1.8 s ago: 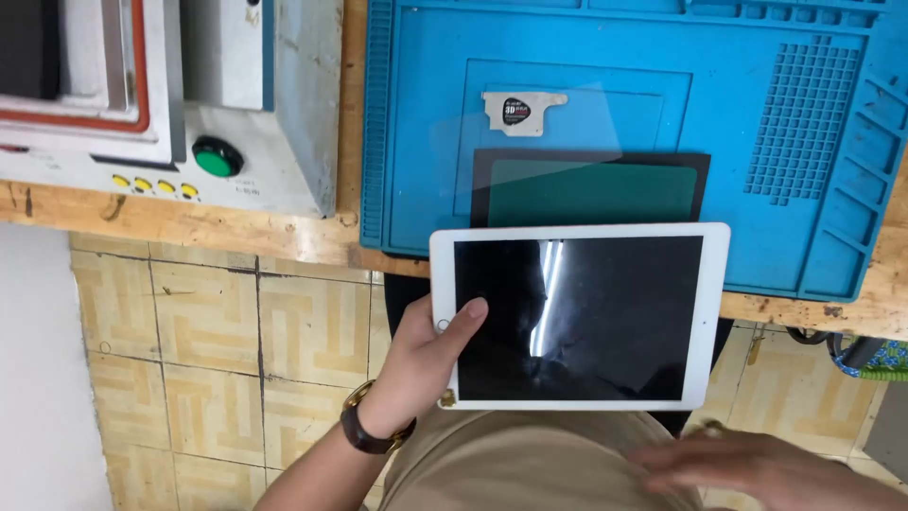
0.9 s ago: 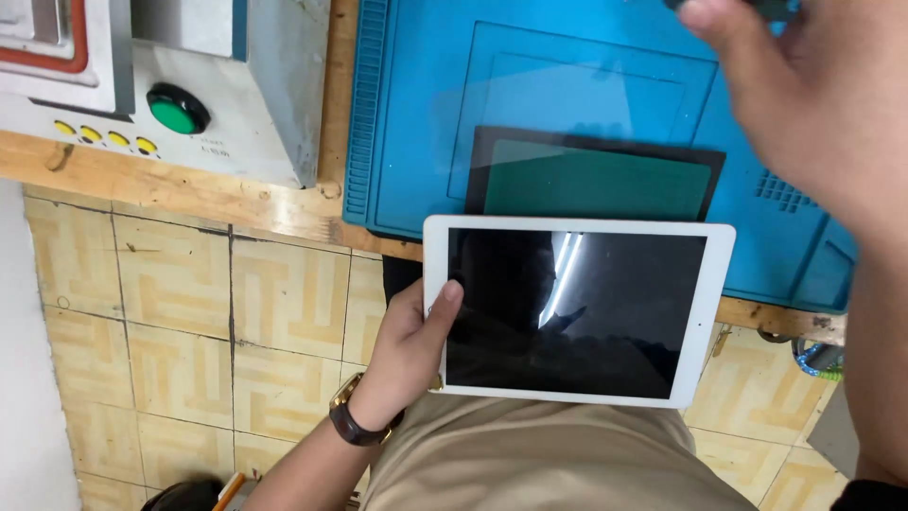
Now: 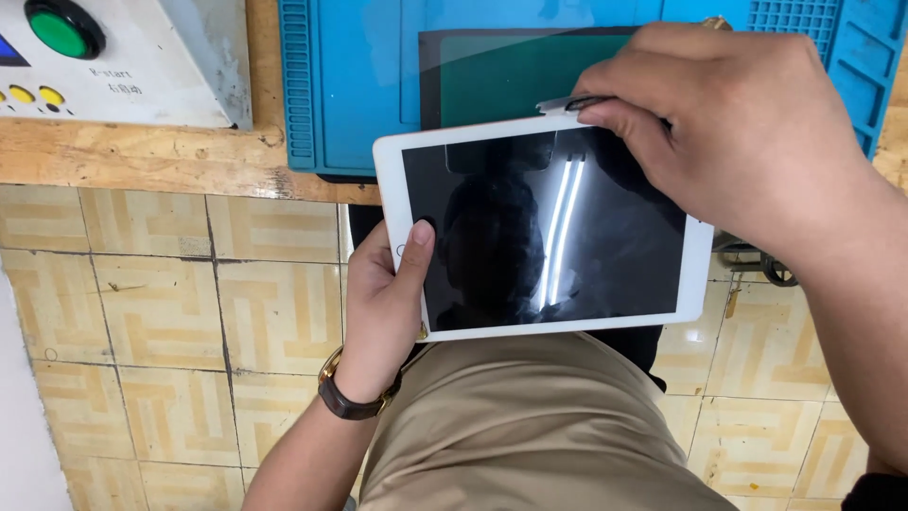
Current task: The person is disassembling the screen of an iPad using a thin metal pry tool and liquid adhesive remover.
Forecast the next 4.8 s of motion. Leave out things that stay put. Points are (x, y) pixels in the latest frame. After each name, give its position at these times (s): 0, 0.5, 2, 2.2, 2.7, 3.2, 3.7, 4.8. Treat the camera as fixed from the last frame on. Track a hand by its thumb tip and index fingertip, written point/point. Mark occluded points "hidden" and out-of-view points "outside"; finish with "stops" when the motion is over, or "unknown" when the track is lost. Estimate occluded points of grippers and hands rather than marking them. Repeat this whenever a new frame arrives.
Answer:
white and rose-gold iPad: (548, 227) (546, 236) (573, 232) (583, 231) (579, 227) (576, 227) (575, 225) (566, 218)
thin metal pry tool: (573, 104) (565, 120) (591, 90) (595, 84) (593, 81) (592, 82) (595, 85) (601, 104)
needle-tip squeeze bottle: hidden hidden (788, 101) (733, 124) (729, 125) (713, 125) (713, 127) outside
left hand: (425, 227)/(413, 270) (425, 234)/(419, 264) (421, 214)/(386, 140) (423, 215)/(383, 130) (425, 216)/(386, 130) (425, 210)/(385, 130) (426, 210)/(386, 130) (441, 213)/(385, 140)
right hand: (590, 102)/(583, 96) (575, 108)/(569, 114) (742, 134)/(770, 31) (705, 203)/(718, 75) (709, 199)/(716, 73) (700, 198)/(697, 76) (695, 200)/(697, 80) (598, 137)/(634, 77)

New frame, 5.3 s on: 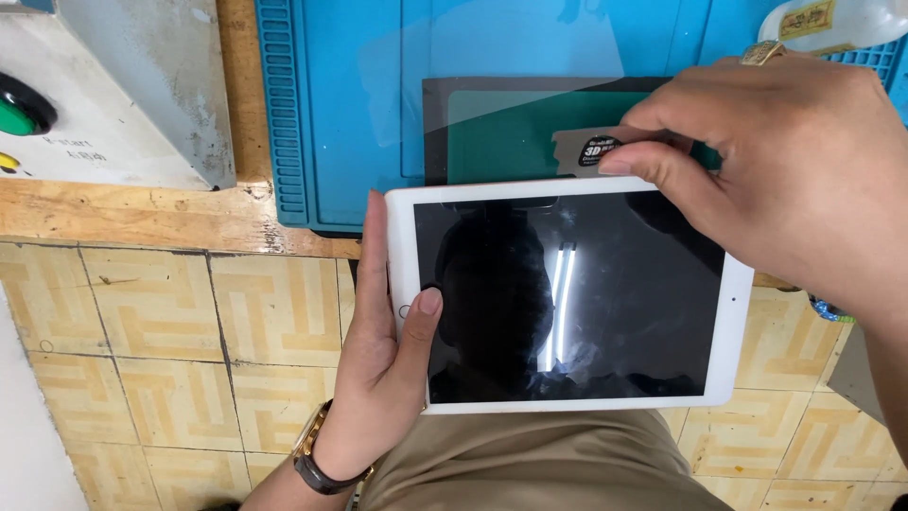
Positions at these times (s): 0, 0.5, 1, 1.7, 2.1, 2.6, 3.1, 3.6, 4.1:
white and rose-gold iPad: (567, 295) (566, 294) (563, 295) (556, 296) (560, 293) (562, 294) (564, 293) (711, 246) (689, 294)
thin metal pry tool: (603, 150) (598, 149) (600, 165) (501, 167) (509, 159) (507, 192) (642, 169) outside (883, 326)
left hand: (430, 294)/(370, 206) (428, 294)/(369, 207) (426, 295)/(370, 210) (423, 291)/(370, 206) (428, 294)/(376, 212) (427, 290)/(382, 211) (431, 309)/(357, 231) (447, 307)/(436, 253) (573, 365)/outside
right hand: (608, 162)/(630, 136) (609, 159)/(628, 136) (615, 181)/(640, 154) (538, 173)/(590, 173) (534, 185)/(565, 160) (555, 182)/(608, 201) (642, 188)/(677, 173) outside (856, 314)/(836, 241)

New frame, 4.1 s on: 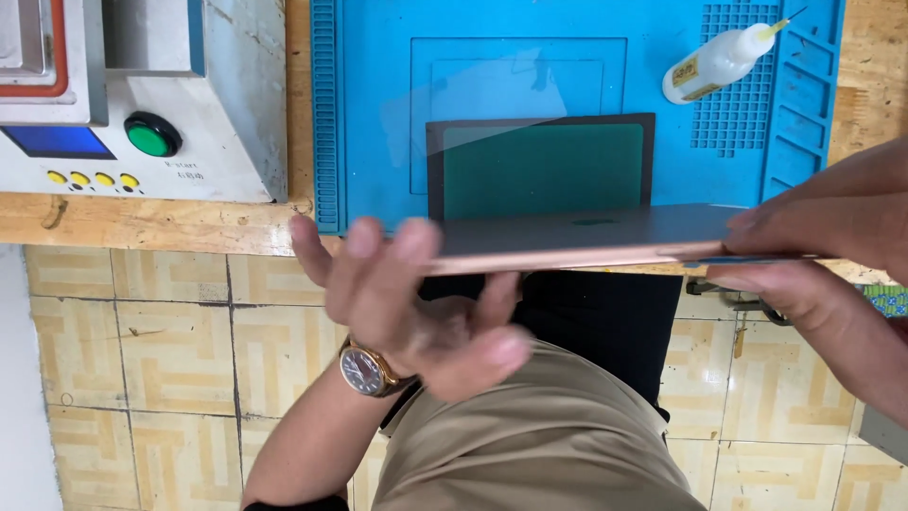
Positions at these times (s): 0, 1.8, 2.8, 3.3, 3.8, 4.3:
white and rose-gold iPad: (610, 244) (627, 283) (615, 299) (635, 271) (655, 192) (651, 176)
thin metal pry tool: (752, 260) outside (868, 17) stops
clear plastic sheet: (475, 105) (475, 105) (470, 111) (608, 40) (663, 69) (649, 41)
left hand: (521, 277)/(483, 328) (609, 384)/(641, 378) (657, 445)/(660, 410) (697, 335)/(680, 328) (650, 186)/(663, 202) (640, 157)/(662, 183)
right hand: (758, 273)/(735, 221) outside/(885, 183) (520, 119)/(519, 102) outside (807, 144)/(774, 120) (782, 122)/(843, 68)

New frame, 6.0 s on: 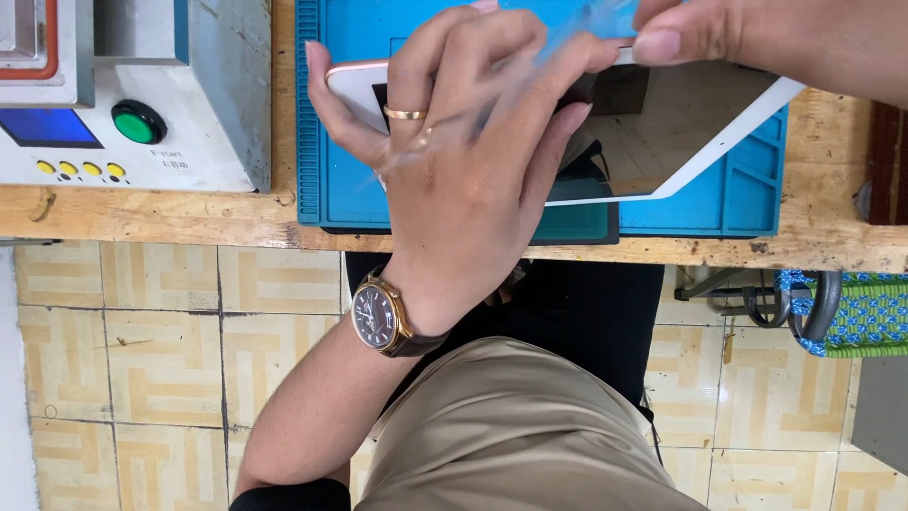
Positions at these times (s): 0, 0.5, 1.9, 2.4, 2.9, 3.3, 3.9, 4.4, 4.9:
white and rose-gold iPad: (575, 125) hidden (461, 379) (473, 387) (476, 385) (474, 390) (485, 388) (482, 387) (478, 386)
clear plastic sheet: hidden hidden (598, 308) (614, 333) (625, 321) (637, 324) (649, 403) (683, 444) (673, 480)
left hand: (575, 75)/(591, 58) (500, 108)/(406, 57) (490, 328)/(468, 297) (506, 345)/(477, 305) (514, 344)/(489, 306) (513, 351)/(494, 309) (520, 355)/(491, 318) (518, 352)/(492, 312) (512, 350)/(478, 317)

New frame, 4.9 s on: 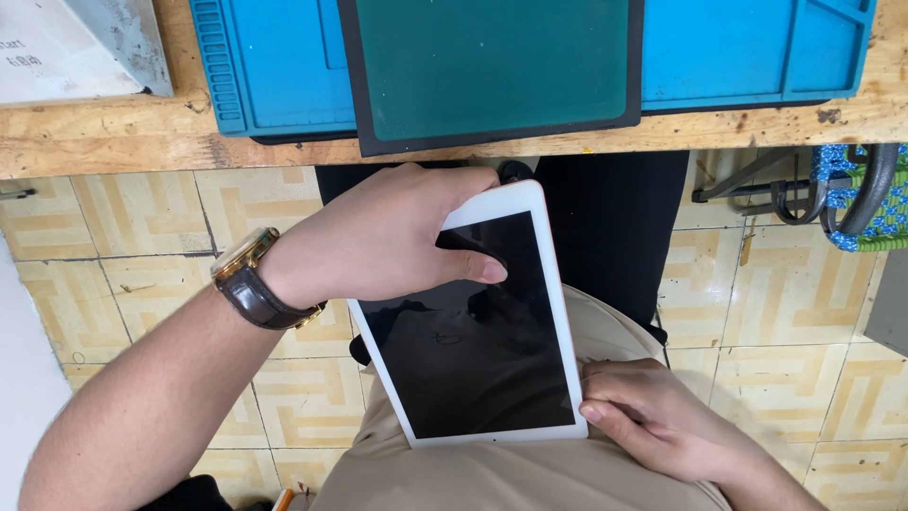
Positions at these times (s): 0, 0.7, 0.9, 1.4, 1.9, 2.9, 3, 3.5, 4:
white and rose-gold iPad: (465, 319) (468, 317) (476, 323) (469, 318) (478, 328) (464, 330) (464, 331) (472, 328) (441, 289)
clear plastic sheet: (695, 405) (684, 389) (671, 301) (681, 305) (712, 342) (687, 415) (685, 424) (681, 426) (588, 218)
left hand: (505, 274)/(461, 238) (504, 274)/(473, 236) (521, 284)/(486, 239) (507, 196)/(456, 233) (533, 196)/(480, 241) (476, 195)/(426, 247) (479, 201)/(430, 252) (494, 191)/(445, 243) (408, 138)/(364, 196)
right hand: (581, 407)/(597, 424) (586, 386)/(607, 414) (586, 327)/(602, 362) (576, 335)/(603, 365) (591, 326)/(607, 363) (584, 399)/(611, 423) (579, 407)/(609, 427) (587, 411)/(620, 431) (548, 372)/(568, 377)

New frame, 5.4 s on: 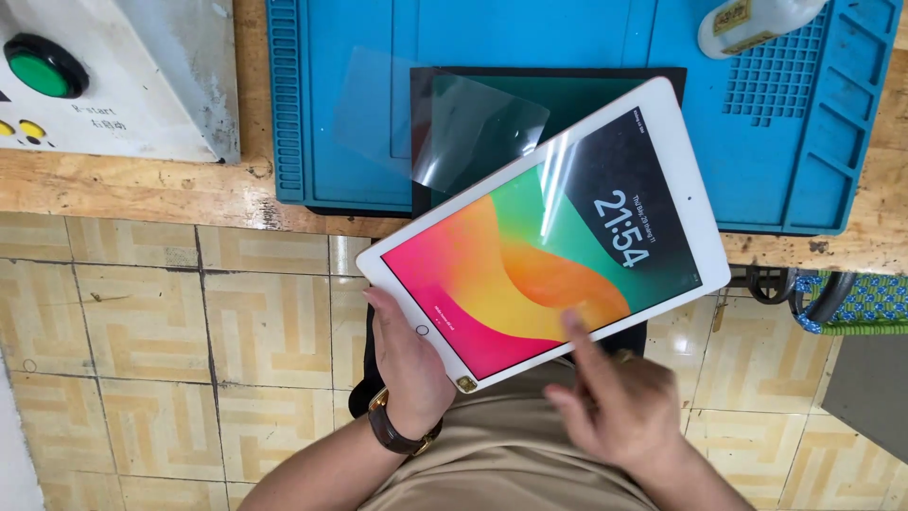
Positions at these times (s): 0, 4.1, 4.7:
white and rose-gold iPad: (545, 238) (562, 307) (530, 300)
thin metal pry tool: hidden (782, 185) (485, 204)
left hand: (363, 293)/(402, 265) (481, 263)/(437, 307) (479, 260)/(443, 302)
right hand: (556, 389)/(574, 322) (782, 198)/(756, 211) (528, 207)/(534, 195)

